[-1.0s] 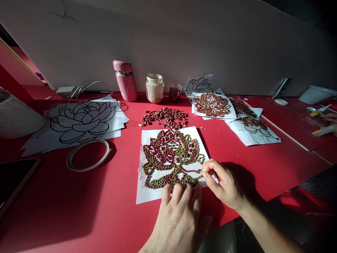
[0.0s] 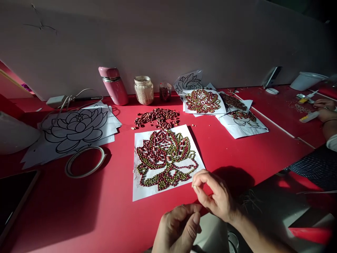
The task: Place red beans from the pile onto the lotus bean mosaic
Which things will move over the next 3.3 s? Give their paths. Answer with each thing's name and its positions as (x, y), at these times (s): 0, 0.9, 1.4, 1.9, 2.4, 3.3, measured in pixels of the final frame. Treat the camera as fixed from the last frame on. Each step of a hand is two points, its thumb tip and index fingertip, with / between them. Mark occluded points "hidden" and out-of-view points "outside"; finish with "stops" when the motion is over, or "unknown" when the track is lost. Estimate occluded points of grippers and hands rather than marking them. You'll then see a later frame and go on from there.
red bean: (193, 186) (190, 175) stops
right hand: (198, 184)/(199, 187) (196, 177)/(192, 177) (193, 178)/(194, 182) stops

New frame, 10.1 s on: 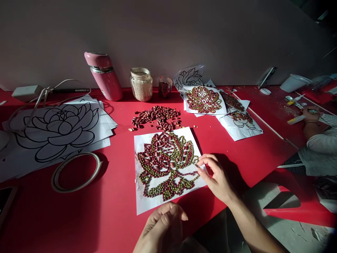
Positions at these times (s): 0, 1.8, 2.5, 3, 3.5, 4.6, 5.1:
red bean: hidden hidden (195, 175) (186, 177) (185, 176) (183, 174) (179, 178)
right hand: (201, 168)/(200, 167) (208, 228)/(205, 227) (200, 176)/(198, 176) (191, 179)/(186, 179) (190, 176)/(185, 177) (188, 175)/(183, 174) (183, 178)/(178, 178)

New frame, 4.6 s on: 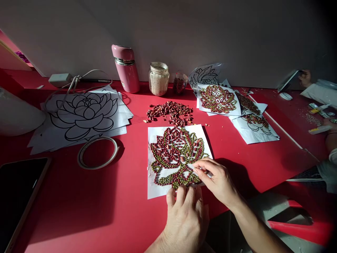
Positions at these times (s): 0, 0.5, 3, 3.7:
red bean: hidden hidden (180, 112) (200, 166)
right hand: (198, 169)/(193, 167) (193, 171)/(188, 170) (182, 111)/(180, 113) (204, 167)/(200, 168)

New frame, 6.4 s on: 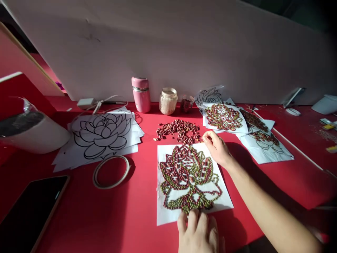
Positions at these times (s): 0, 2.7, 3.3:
red bean: hidden (200, 137) (213, 196)
right hand: (204, 139)/(203, 141) (201, 138)/(201, 140) (218, 197)/(215, 199)

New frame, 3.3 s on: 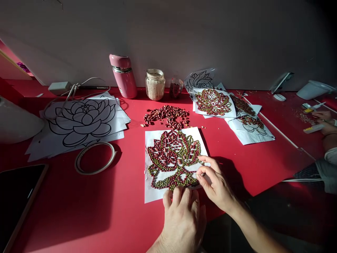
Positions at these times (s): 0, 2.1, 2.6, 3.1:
red bean: hidden (186, 124) (185, 124) (197, 129)
right hand: (201, 175)/(199, 177) (187, 126)/(189, 128) (188, 125)/(188, 127) (199, 132)/(199, 134)

